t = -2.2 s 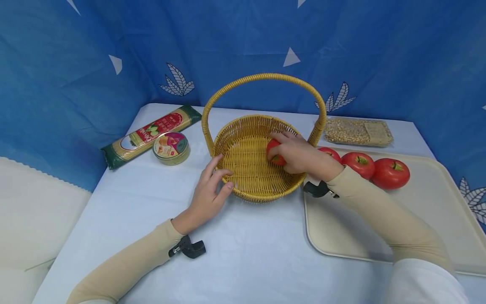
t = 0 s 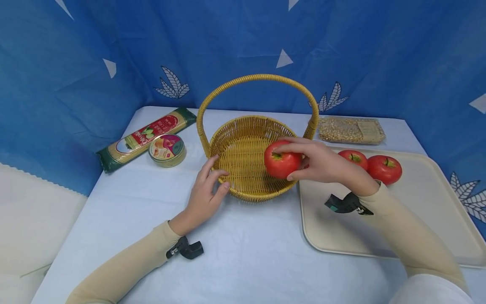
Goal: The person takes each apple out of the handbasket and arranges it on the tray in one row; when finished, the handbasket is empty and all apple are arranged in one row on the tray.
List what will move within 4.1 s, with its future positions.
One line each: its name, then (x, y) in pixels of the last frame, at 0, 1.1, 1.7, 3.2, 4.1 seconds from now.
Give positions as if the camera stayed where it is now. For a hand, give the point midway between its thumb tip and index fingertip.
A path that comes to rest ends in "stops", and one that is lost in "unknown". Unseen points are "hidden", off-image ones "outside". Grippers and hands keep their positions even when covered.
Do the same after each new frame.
red apple: (283, 160) (399, 168) (425, 170) (416, 174) (416, 174)
right hand: (282, 166) (400, 168) (432, 167) (422, 171) (423, 172)

